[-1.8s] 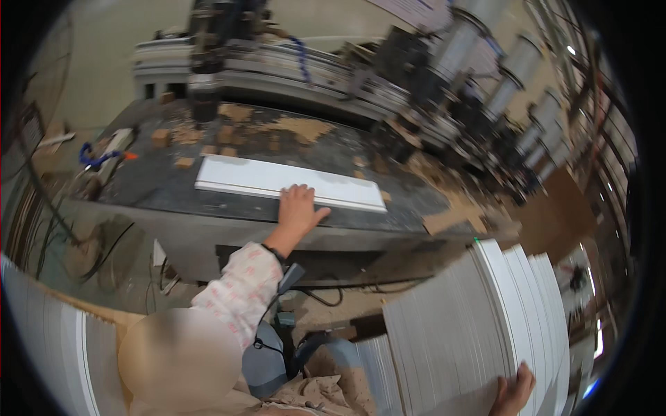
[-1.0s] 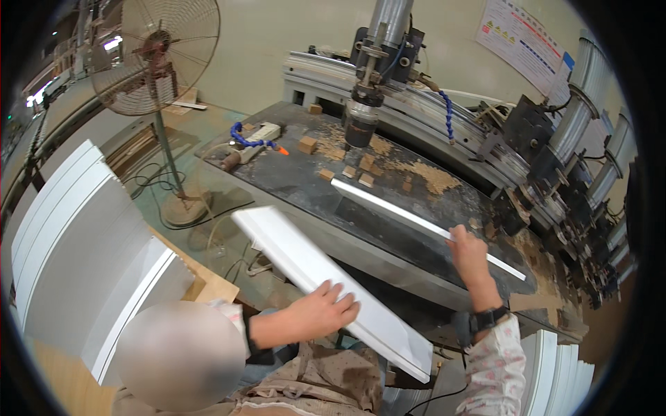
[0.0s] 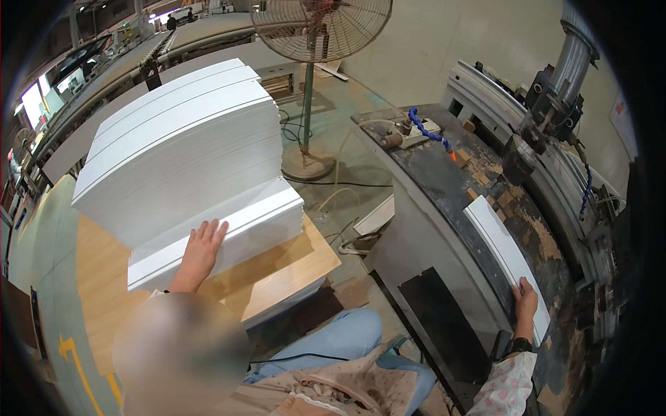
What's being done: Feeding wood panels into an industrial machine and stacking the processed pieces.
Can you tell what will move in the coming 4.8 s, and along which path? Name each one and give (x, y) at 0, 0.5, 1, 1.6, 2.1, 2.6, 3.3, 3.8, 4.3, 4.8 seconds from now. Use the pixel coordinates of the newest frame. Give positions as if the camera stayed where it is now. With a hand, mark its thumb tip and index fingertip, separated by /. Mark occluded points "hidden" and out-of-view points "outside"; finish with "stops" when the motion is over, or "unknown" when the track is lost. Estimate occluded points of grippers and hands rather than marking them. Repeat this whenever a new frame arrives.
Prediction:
white grooved wood panel: (213, 231) (232, 228) (496, 291) (496, 291) (496, 291) (496, 291) (496, 291) hidden hidden hidden
white grooved wood panel: (512, 264) (514, 267) (541, 283) (532, 285) (530, 285) (514, 280) (446, 261) (196, 234) (332, 252) (332, 252)
white grooved wood panel: hidden hidden hidden hidden hidden (549, 314) (511, 267) (511, 264) (506, 260) (522, 282)
left hand: (219, 246)/(221, 225) (228, 240)/(225, 216) (490, 278)/(501, 265) (506, 287)/(512, 272) (505, 284)/(511, 268) (490, 304)/(497, 286) (251, 269)/(264, 256) (185, 259)/(188, 245) (280, 247)/(283, 230) (483, 300)/(508, 270)
right hand: (516, 289)/(523, 280) (511, 291)/(521, 285) (507, 312)/(526, 300) unknown

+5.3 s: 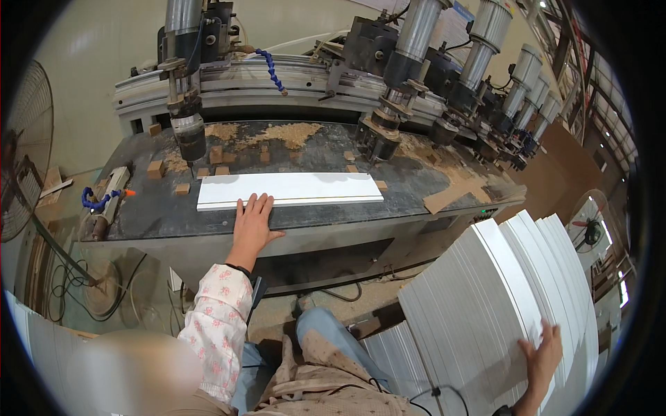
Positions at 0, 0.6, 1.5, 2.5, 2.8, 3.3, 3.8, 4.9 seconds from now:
white grooved wood panel: (289, 190) (230, 243) outside (92, 370) (92, 370) (92, 370) (92, 370) hidden
white grooved wood panel: (520, 302) (352, 225) (261, 198) (286, 188) (292, 188) (288, 189) (246, 225) outside
white grooved wood panel: hidden (511, 291) (511, 291) (511, 291) (511, 291) (517, 300) (447, 238) (274, 189)
left hand: (282, 235)/(270, 197) (214, 265)/(220, 248) unknown
right hand: (524, 348)/(545, 319) (437, 239)/(424, 217) (296, 198)/(291, 186) (288, 205)/(291, 191) (306, 207)/(309, 191) (519, 345)/(542, 313) (473, 289)/(470, 262) (297, 198)/(293, 187)

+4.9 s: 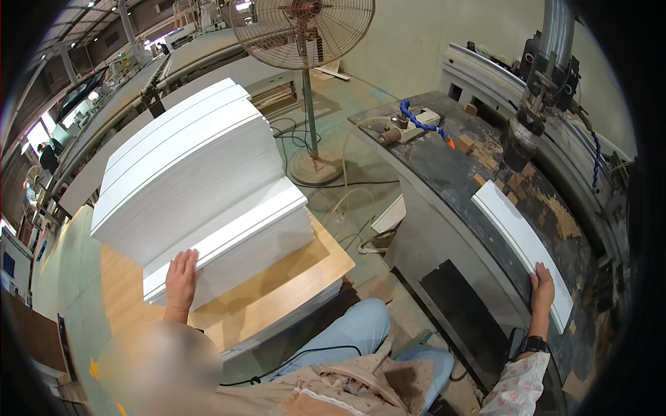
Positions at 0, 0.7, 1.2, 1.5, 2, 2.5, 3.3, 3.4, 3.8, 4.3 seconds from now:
white grooved wood panel: (222, 237) (240, 234) (240, 234) (240, 234) (240, 234) (240, 234) hidden hidden hidden hidden
white grooved wood panel: (529, 253) (531, 249) (544, 268) (545, 272) (539, 271) (487, 263) (222, 234) (220, 236) (227, 234) (297, 207)
white grooved wood panel: hidden hidden hidden hidden hidden (571, 313) (531, 254) (530, 253) (534, 257) (544, 271)
left hand: (196, 271)/(195, 252) (313, 255)/(319, 236) (499, 287)/(522, 255) (501, 287)/(524, 254) (494, 276)/(517, 252) (444, 257)/(466, 252) (190, 261)/(192, 248) (193, 264)/(194, 249) (206, 267)/(199, 247) (473, 279)/(493, 258)
right hand: (534, 276)/(539, 265) (521, 266)/(532, 258) (533, 293)/(544, 285) (527, 397)/(555, 382) unknown

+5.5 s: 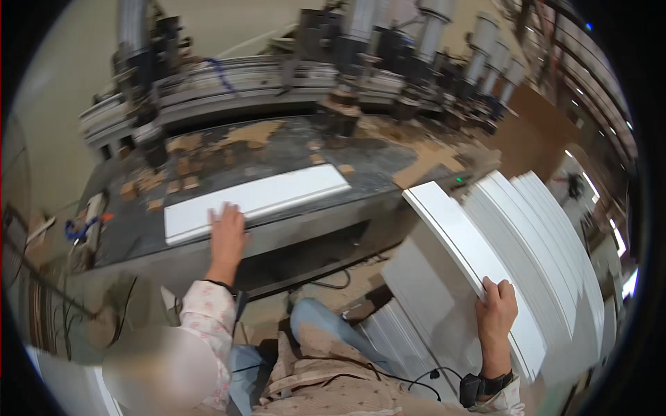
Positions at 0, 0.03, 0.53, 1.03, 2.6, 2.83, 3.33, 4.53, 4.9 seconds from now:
white grooved wood panel: (256, 202) (253, 205) (175, 306) outside (100, 393) hidden hidden hidden hidden
white grooved wood panel: (483, 268) (477, 264) (288, 199) (246, 189) (258, 188) (262, 189) (260, 191) outside outside
white grooved wood panel: hidden hidden (496, 278) (496, 278) (496, 278) (496, 278) (485, 281) (252, 186) (251, 185)
left hand: (245, 234)/(238, 213) (244, 234)/(239, 217) (158, 335)/(160, 315) unknown
right hand: (480, 300)/(485, 280) (477, 296)/(480, 276) (304, 202)/(296, 197) (261, 202)/(255, 191) (296, 222)/(295, 200) (421, 274)/(429, 235) (484, 310)/(488, 298) (275, 198)/(269, 186) (273, 193)/(267, 182)

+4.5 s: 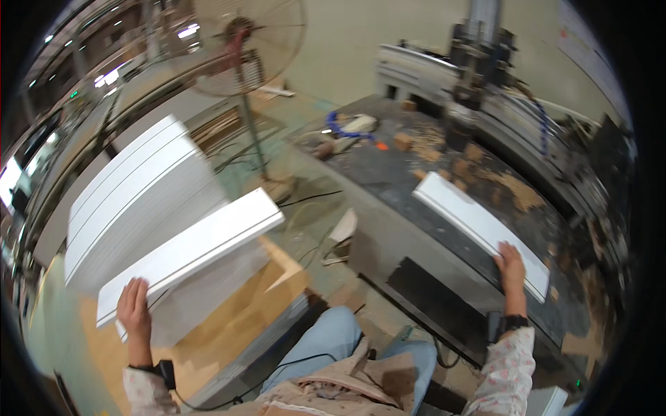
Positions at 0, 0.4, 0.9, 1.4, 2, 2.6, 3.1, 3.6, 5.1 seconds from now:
white grooved wood panel: (187, 254) (181, 275) (191, 252) (191, 252) (191, 252) (191, 252) (191, 252) hidden hidden
white grooved wood panel: (489, 231) (487, 229) (479, 221) (504, 237) (499, 240) (479, 249) (347, 254) (181, 265) (215, 226)
white grooved wood panel: (556, 402) (556, 402) (556, 402) (556, 402) (556, 402) (534, 405) (492, 257) (489, 232) (507, 242)
left hand: (141, 295)/(142, 283) (167, 315)/(152, 293) (198, 287)/(175, 267) (432, 273)/(439, 253) (473, 279)/(489, 240) (461, 268)/(472, 255) (303, 260)/(326, 250) (148, 300)/(151, 290) (463, 274)/(478, 235)

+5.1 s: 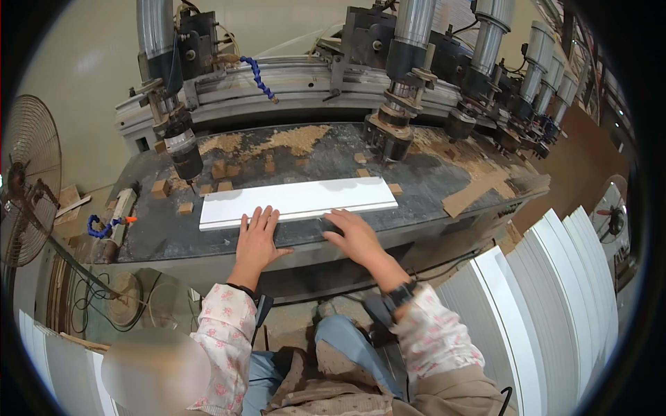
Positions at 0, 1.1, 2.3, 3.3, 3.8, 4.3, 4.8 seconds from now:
white grooved wood panel: (299, 201) (215, 287) outside (96, 383) stops
white grooved wood panel: (515, 328) (353, 257) (274, 209) (300, 200) (296, 204) (287, 217) (199, 299)
white grooved wood panel: hidden (511, 333) (511, 333) (511, 333) (511, 333) (507, 337) (325, 226)
left hand: (293, 252)/(278, 211) (207, 294)/(208, 285) outside (280, 255)/(267, 216) (287, 250)/(271, 209) (279, 250)/(272, 228) (181, 304)/(187, 291)
right hand: (331, 236)/(332, 217) (410, 256)/(400, 240) (306, 207)/(302, 193) (297, 220)/(303, 201) (443, 307)/(456, 272) (499, 367)/(510, 346) (366, 236)/(353, 224)

